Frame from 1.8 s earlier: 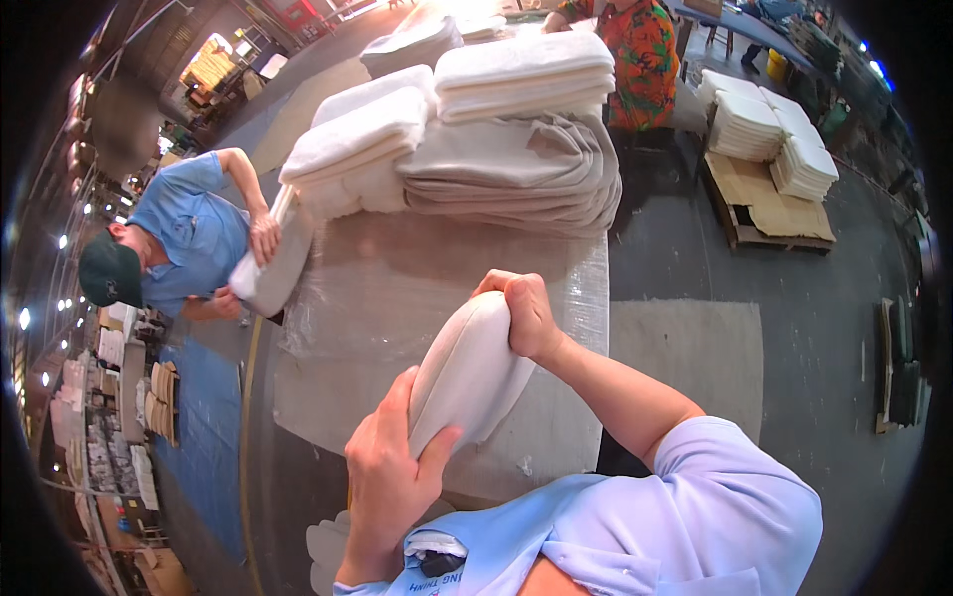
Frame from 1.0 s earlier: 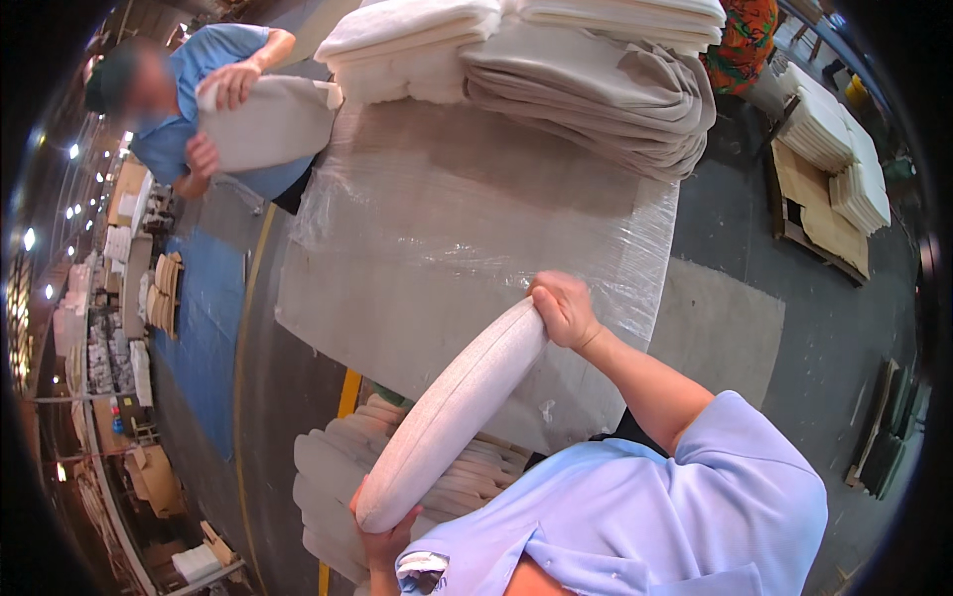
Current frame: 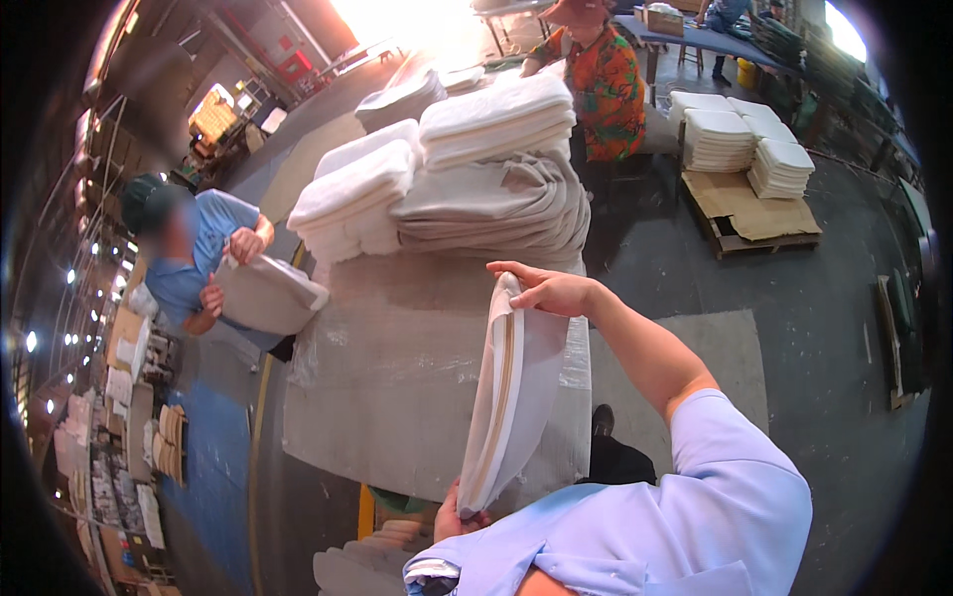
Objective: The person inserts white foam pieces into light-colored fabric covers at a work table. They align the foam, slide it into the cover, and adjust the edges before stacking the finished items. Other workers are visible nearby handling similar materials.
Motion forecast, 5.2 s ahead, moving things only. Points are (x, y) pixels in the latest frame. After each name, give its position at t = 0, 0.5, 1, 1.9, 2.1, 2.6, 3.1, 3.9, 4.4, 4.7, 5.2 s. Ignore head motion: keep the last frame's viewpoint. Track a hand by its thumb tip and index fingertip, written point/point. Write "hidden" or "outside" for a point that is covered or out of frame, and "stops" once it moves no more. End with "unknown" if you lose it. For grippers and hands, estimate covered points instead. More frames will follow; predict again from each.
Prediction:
cushion in light gray fabric cover: (512, 390) (555, 383) (556, 383) (529, 364) (528, 364) (530, 364) (535, 369) (539, 369) (535, 390) (532, 382) (558, 376)
left hand: (454, 488)/(469, 480) (521, 463)/(519, 461) (508, 287)/(501, 277) (488, 292)/(491, 298) (494, 299)/(495, 307) (466, 254)/(472, 262) (543, 228)/(570, 260) (497, 265)/(511, 269) (399, 380)/(415, 385) (478, 468)/(433, 434) (533, 446)/(510, 401)
right hand: (512, 304)/(486, 271) (524, 278)/(513, 264) (509, 278)/(505, 270) (497, 292)/(499, 292) (501, 296)/(504, 295) (498, 295)/(495, 295) (508, 307)/(507, 304) (567, 346)/(567, 322) (660, 361)/(628, 359) (640, 274)/(606, 283) (594, 254)/(582, 252)

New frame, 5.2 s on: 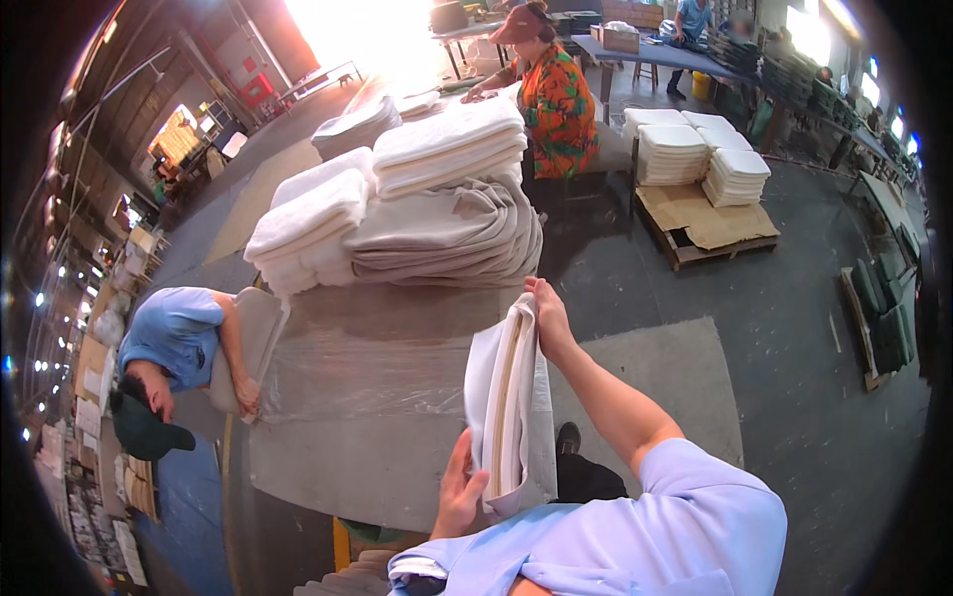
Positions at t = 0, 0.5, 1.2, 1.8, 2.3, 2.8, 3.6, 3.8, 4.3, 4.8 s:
left hand: (490, 473)/(462, 430) (518, 312)/(517, 290) (509, 303)/(508, 305) (486, 308)/(488, 312) (484, 314)/(485, 319) (473, 301)/(489, 306) (501, 274)/(517, 272) (508, 285)/(516, 275) (508, 289)/(518, 287) (506, 292)/(508, 283)
right hand: (537, 278)/(525, 277) (537, 298)/(533, 306) (515, 323)/(525, 328) (516, 285)/(506, 297) (502, 291)/(495, 304) (504, 292)/(504, 314) (500, 257)/(504, 251) (484, 265)/(501, 246) (522, 252)/(512, 249) (506, 267)/(494, 269)

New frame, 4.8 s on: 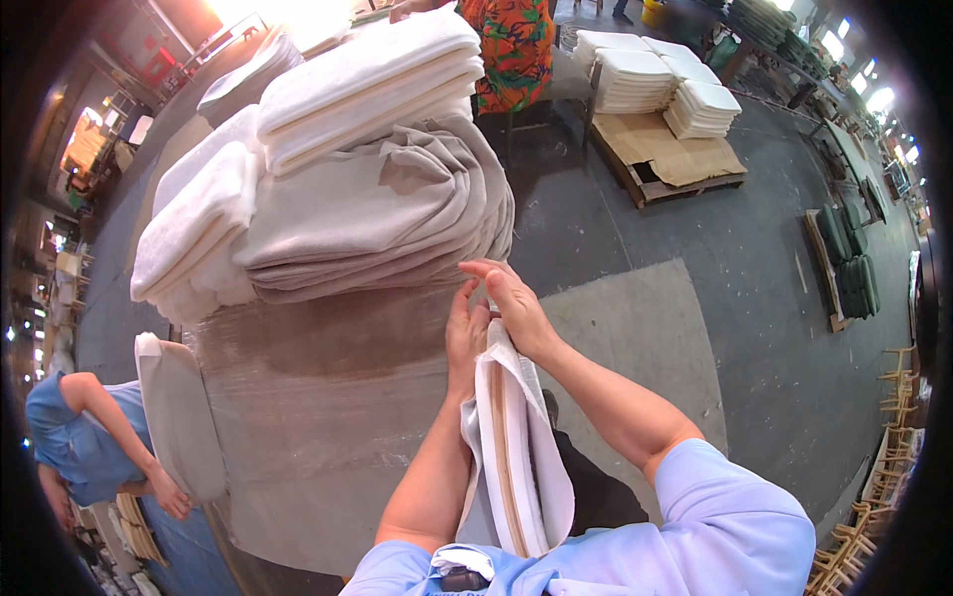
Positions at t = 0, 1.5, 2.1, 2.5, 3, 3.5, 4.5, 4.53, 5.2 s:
cushion in light gray fabric cover: (512, 444) (526, 444) (509, 443) (511, 454) (498, 458) (539, 448) (477, 503) (475, 503) (514, 512)
left hand: (483, 297)/(482, 279) (495, 437)/(497, 400) (470, 352)/(478, 331) (494, 427)/(505, 405) (480, 495)/(488, 476) (471, 531)/(477, 516) (352, 573)/(379, 550) (352, 573)/(378, 549) (499, 511)/(508, 491)
right hand: (489, 275)/(462, 267) (478, 319)/(464, 308) (475, 319)/(461, 317) (470, 331)/(460, 316) (465, 357)/(467, 300) (571, 306)/(563, 307) (581, 368)/(540, 388) (579, 365)/(539, 387) (539, 364)/(508, 408)

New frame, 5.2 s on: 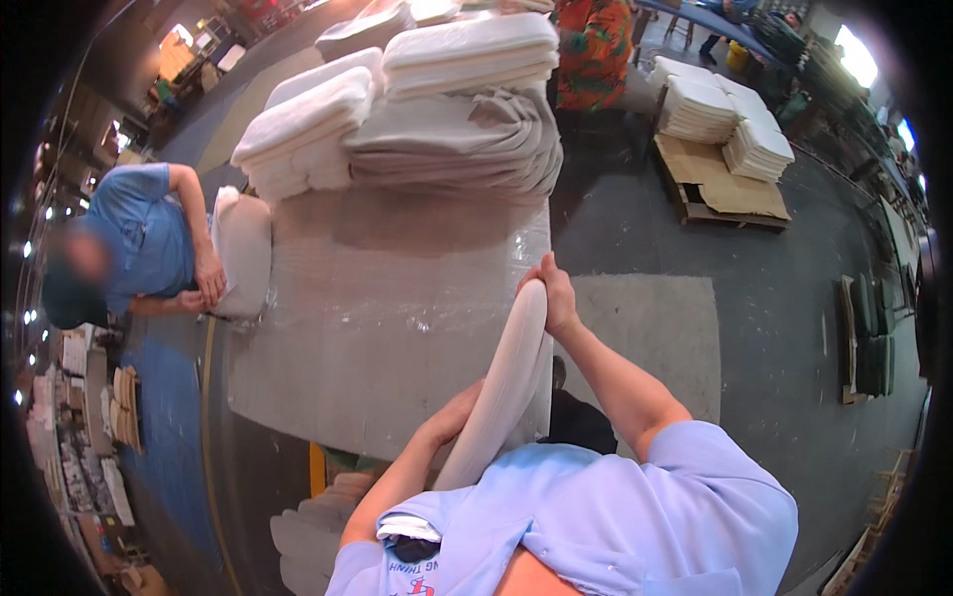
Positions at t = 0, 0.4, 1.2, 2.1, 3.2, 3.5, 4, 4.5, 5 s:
cushion in light gray fabric cover: (503, 390) (534, 382) (535, 376) (563, 383) (544, 380) (518, 397) (461, 456) (478, 422) (506, 457)
left hand: (490, 386)/(502, 383) (509, 340)/(522, 354) (526, 331)/(532, 343) (531, 347)/(523, 354) (498, 381)/(488, 380) (466, 432)/(470, 427) (409, 477)/(443, 461) (409, 479)/(428, 460) (472, 506)/(480, 482)
right hand: (552, 251)/(522, 291) (581, 251)/(538, 291) (580, 357)/(550, 364) (552, 380)/(539, 384) (579, 349)/(572, 352) (634, 261)/(602, 284) (545, 242)/(534, 275) (500, 259)/(503, 272) (506, 300)/(498, 310)

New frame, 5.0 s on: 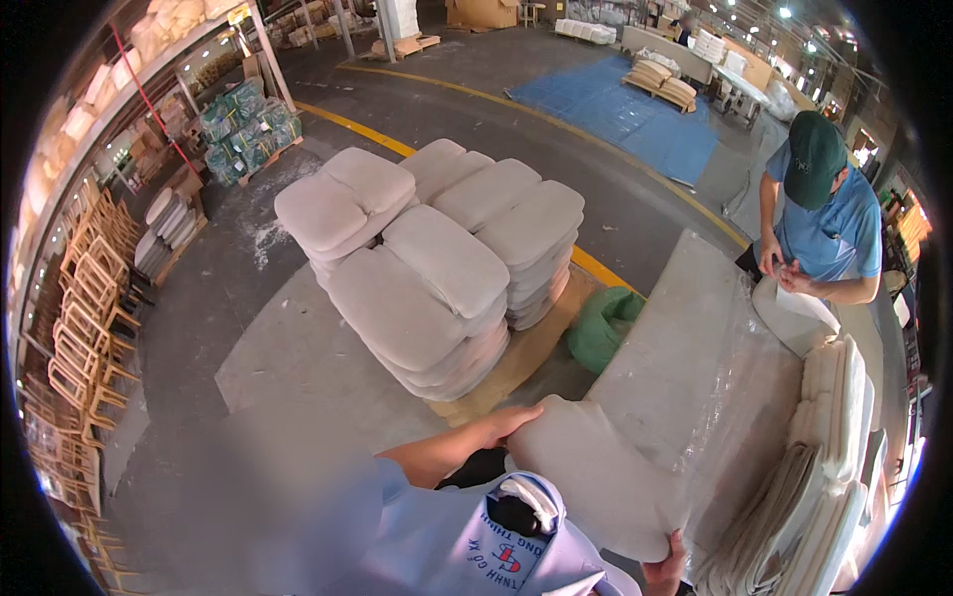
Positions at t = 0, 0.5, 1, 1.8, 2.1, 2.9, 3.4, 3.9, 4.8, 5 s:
cushion in light gray fabric cover: (596, 474) (600, 425) (420, 343) (333, 197) (340, 196) (350, 190) (375, 215) (703, 355) stops
left hand: (548, 407)/(548, 419) (562, 439)/(582, 354) (419, 350)/(427, 309) (360, 285)/(364, 293) (359, 286)/(363, 290) (352, 280)/(359, 283) (347, 289)/(353, 296) (468, 452)/(472, 456) (623, 505)/(622, 508) (639, 470)/(640, 473)
right hand: (676, 529)/(668, 518) (640, 455)/(653, 400) (452, 310)/(451, 282) (518, 311)/(515, 314) (518, 329)/(514, 332) (496, 343)/(494, 349) (500, 393)/(496, 395) (534, 573)/(528, 569) outside outside

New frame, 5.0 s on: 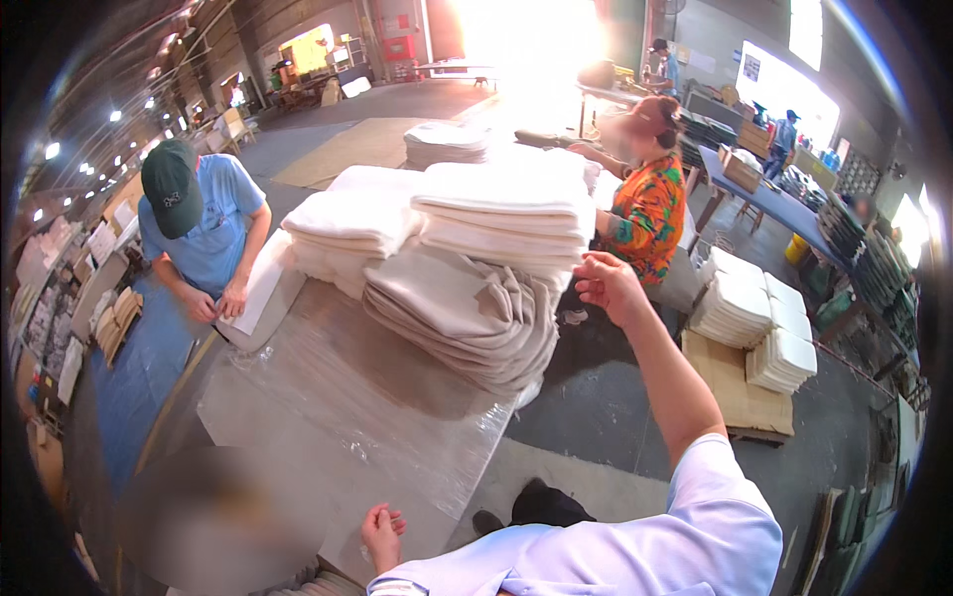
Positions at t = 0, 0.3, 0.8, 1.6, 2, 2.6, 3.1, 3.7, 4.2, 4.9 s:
white foam pad: (500, 188) (500, 188) (499, 188) (480, 187) (379, 426) (385, 513) (389, 515) (385, 511) (379, 519) (373, 524)
second white foam pad: (500, 213) (500, 213) (496, 207) (480, 217) (398, 463) (414, 537) (417, 540) (412, 528) hidden hidden
left hand: (384, 508)/(389, 503) (381, 502)/(384, 500) (395, 482)/(398, 481) (391, 490)/(394, 487) (306, 527)/(321, 521) (333, 586)/(346, 581) (326, 587)/(344, 580) (290, 554)/(313, 549) (298, 574)/(318, 568) (389, 529)/(364, 503)
right hand: (591, 256)/(585, 256) (598, 204)/(594, 207) (594, 190)/(590, 197) (572, 199)/(572, 188) (469, 388)/(457, 369) (442, 446)/(451, 439) (436, 424)/(442, 441) (390, 416)/(400, 431) (421, 430)/(426, 444) (375, 503)/(396, 493)

